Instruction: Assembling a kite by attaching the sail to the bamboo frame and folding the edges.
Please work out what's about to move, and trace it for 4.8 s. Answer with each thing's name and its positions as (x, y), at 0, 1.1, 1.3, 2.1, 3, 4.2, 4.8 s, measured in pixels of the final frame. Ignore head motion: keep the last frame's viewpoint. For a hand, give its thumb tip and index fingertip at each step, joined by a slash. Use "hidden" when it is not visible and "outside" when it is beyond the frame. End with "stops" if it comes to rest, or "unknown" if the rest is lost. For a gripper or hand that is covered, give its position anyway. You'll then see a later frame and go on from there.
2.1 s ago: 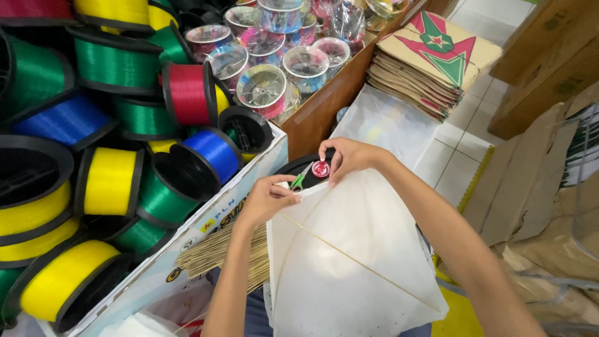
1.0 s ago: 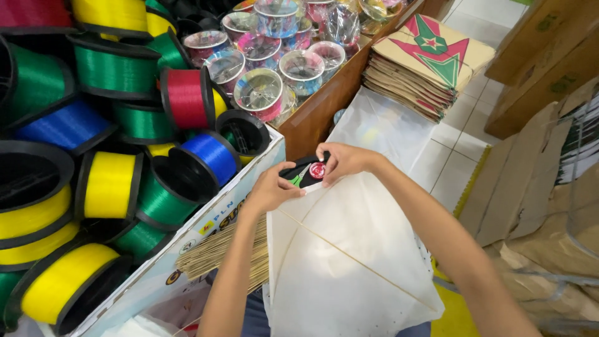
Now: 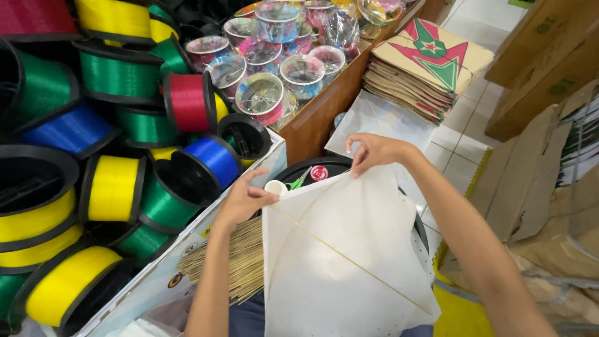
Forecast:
white kite with bamboo frame: (344, 253) (339, 266) (339, 261) (335, 262) (334, 265) (332, 266) (328, 271)
left hand: (276, 200)/(268, 173) (314, 203)/(316, 177) (309, 203)/(308, 174) (303, 204)/(304, 174) (306, 208)/(307, 176) (309, 199)/(307, 175) (313, 204)/(297, 163)
right hand: (354, 179)/(348, 155) (342, 169)/(336, 150) (354, 161)/(347, 145) (349, 164)/(348, 146) (319, 177)/(317, 165) (332, 186)/(324, 163) (316, 195)/(311, 168)

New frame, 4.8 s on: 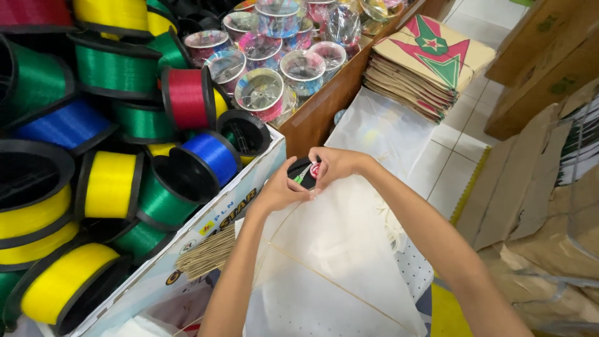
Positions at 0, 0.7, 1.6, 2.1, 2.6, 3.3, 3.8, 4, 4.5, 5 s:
white kite with bamboo frame: (329, 270) (322, 264) (326, 253) (335, 245) (348, 238) (345, 237) (342, 239) (341, 236) (331, 233) (322, 227)
left hand: (315, 203)/(298, 161) (300, 206)/(292, 168) (267, 202)/(262, 170) (268, 192)/(258, 165) (279, 192)/(263, 162) (318, 159)/(312, 135) (327, 143)/(327, 124) (323, 141)/(324, 124) (316, 139)/(315, 120) (297, 130)/(294, 113)
right hand: (318, 193)/(313, 167) (343, 174)/(340, 147) (364, 158)/(365, 138) (368, 149)/(375, 133) (379, 148)/(390, 132) (355, 139)/(373, 119) (365, 163)/(366, 147) (362, 177)/(365, 153) (356, 181)/(367, 149) (394, 201)/(387, 176)

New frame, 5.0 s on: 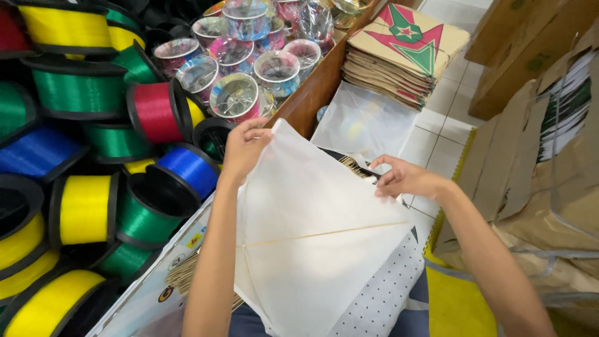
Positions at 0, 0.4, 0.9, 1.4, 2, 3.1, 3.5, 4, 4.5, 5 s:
white kite with bamboo frame: (307, 231) (306, 220) (328, 208) (352, 220) (356, 240) stops
left hand: (271, 137)/(267, 119) (244, 137)/(236, 124) (249, 164)/(236, 148) (254, 191)/(237, 178) (260, 232)/(251, 223) (262, 234)/(250, 223) (262, 232)/(251, 222) stops
right hand: (377, 198)/(369, 173) (385, 172)/(384, 150) (385, 124)/(401, 107) (376, 130)/(385, 106) (285, 182)/(281, 170) (254, 218)/(258, 200) (281, 206)/(265, 205) (281, 220)/(262, 229) (283, 216)/(270, 222) (293, 206)/(281, 213)

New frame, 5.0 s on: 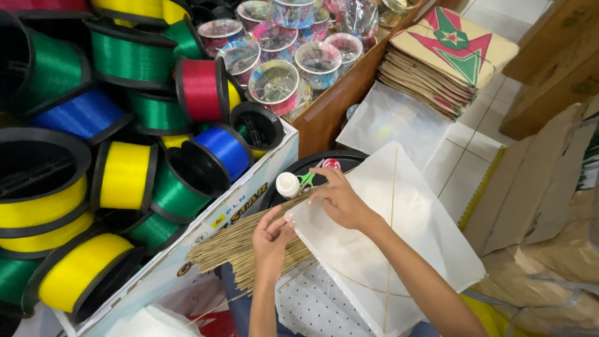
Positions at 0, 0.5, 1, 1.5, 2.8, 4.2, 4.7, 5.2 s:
right hand: (323, 199)/(311, 204) (343, 191)/(323, 193) (355, 180)/(337, 185) (367, 177)/(348, 177) (297, 184)/(287, 181) (378, 156)/(358, 165) (388, 149)/(370, 153) (397, 145)/(376, 143)

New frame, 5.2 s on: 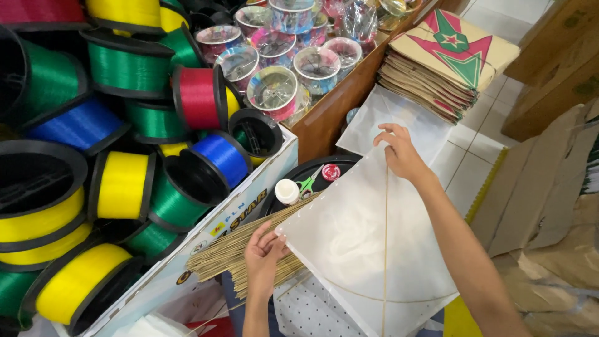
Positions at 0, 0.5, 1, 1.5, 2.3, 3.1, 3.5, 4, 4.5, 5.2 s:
right hand: (397, 151)/(375, 149) (399, 150)/(378, 144) (399, 150)/(381, 156) (402, 152)/(377, 144) (344, 177)/(330, 188) (361, 170)/(334, 170) (276, 211)/(283, 198) (295, 193)/(296, 184) (374, 144)/(364, 154) (307, 212)/(293, 209)

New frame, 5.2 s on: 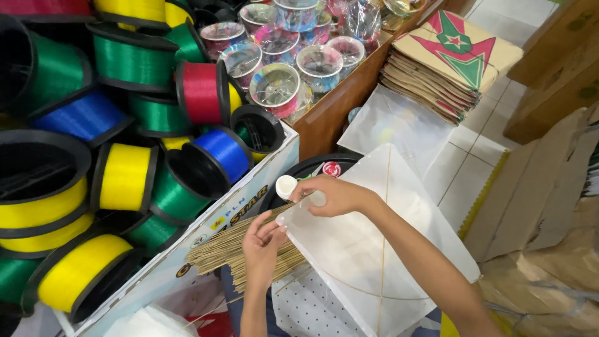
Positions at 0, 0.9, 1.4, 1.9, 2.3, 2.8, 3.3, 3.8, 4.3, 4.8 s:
left hand: (284, 227)/(272, 210) (284, 223)/(273, 205) (285, 222)/(274, 203) (294, 222)/(284, 201) (297, 216)/(285, 195) (293, 201)/(281, 178) (292, 201)/(282, 181) (291, 200)/(283, 182) stops
right hand: (308, 207)/(294, 204) (305, 214)/(289, 210) (310, 207)/(296, 195) (314, 206)/(309, 197) (311, 191)/(311, 183) (317, 176)/(320, 172) (315, 182)/(312, 176) (306, 187)/(306, 183) (313, 197)/(309, 197) (315, 202)/(309, 202)

